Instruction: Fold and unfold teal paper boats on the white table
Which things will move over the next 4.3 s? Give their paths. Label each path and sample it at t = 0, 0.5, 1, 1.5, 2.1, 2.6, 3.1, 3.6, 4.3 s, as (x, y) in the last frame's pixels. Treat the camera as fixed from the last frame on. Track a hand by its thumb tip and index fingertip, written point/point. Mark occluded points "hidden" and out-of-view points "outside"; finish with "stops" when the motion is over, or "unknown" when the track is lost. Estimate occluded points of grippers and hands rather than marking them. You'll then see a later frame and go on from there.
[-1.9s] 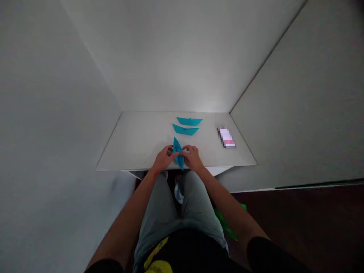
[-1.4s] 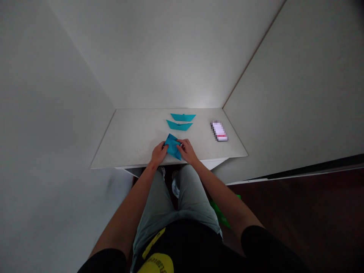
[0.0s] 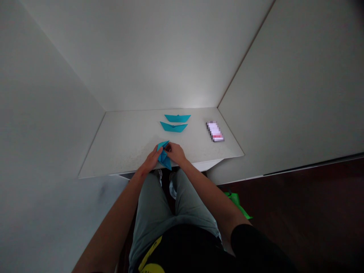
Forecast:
teal paper boat: (164, 155) (162, 151) (166, 156) (167, 149) (168, 150) (173, 148) (177, 150) (177, 146) (178, 152)
left hand: (162, 147)/(164, 144) (156, 142)/(162, 143) (164, 149)/(165, 141) (160, 145)/(163, 142) (162, 148)/(165, 144) (163, 148)/(164, 144) (166, 151)/(167, 148) (165, 149)/(166, 144) (167, 157)/(168, 142)
right hand: (163, 151)/(165, 150) (164, 147)/(164, 147) (165, 145)/(167, 145) (175, 139)/(178, 144) (171, 147)/(170, 147) (177, 150)/(176, 145) (177, 153)/(176, 153) (174, 155)/(173, 156) (183, 151)/(181, 147)

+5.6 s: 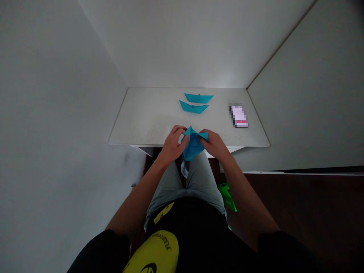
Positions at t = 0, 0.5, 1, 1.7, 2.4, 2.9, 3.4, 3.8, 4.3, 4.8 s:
teal paper boat: (193, 143) (190, 138) (182, 138) (142, 114) (138, 111) stops
teal paper boat: (193, 108) (193, 108) (193, 108) (193, 108) (184, 136) (187, 134) (187, 133) (189, 134) (192, 136) (188, 142)
left hand: (187, 135)/(188, 137) (163, 125)/(164, 129) (152, 116)/(149, 117) (114, 123)/(116, 124) (185, 130)/(185, 126) (181, 128)/(182, 124) (181, 128)/(183, 125) (179, 129)/(182, 121) (181, 132)/(187, 129) (185, 129)/(185, 130)
right hand: (199, 138)/(199, 140) (207, 132)/(202, 130) (206, 130)/(206, 129) (196, 114)/(198, 107) (188, 132)/(186, 130) (188, 124)/(187, 127) (195, 128)/(201, 134) (200, 126)/(204, 132) (197, 131)/(195, 129) (193, 137)/(192, 138)

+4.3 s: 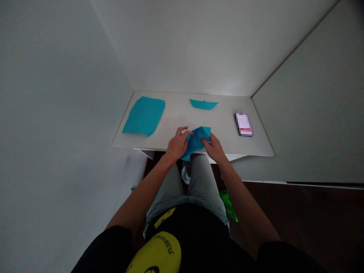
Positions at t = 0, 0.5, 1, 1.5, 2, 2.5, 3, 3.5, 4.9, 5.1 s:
teal paper boat: (196, 142) (192, 148) (194, 147) (191, 143) (166, 127) (146, 115) stops
teal paper boat: (204, 105) (204, 105) (204, 105) (204, 105) (204, 105) (201, 107) (191, 142) stops
left hand: (186, 138)/(192, 135) (190, 135)/(190, 136) (171, 128)/(172, 133) (162, 122)/(162, 126) unknown
right hand: (202, 138)/(200, 135) (198, 144)/(197, 144) (209, 139)/(206, 140) (216, 137)/(212, 136) (205, 122)/(206, 124) (204, 112)/(206, 105) (195, 140)/(194, 138) (196, 133)/(197, 136) (198, 139)/(200, 135) (202, 136)/(201, 138)

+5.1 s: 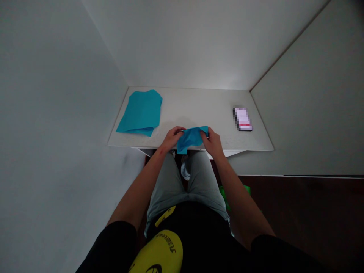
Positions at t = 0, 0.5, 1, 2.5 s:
teal paper boat: (191, 139) (193, 144) (197, 142) (147, 113)
left hand: (184, 133)/(185, 131) (192, 136)/(191, 134) (179, 125)/(179, 131) (117, 121)/(115, 119)
right hand: (202, 132)/(201, 134) (197, 138)/(195, 138) (206, 132)/(204, 133) (199, 131)/(201, 133)

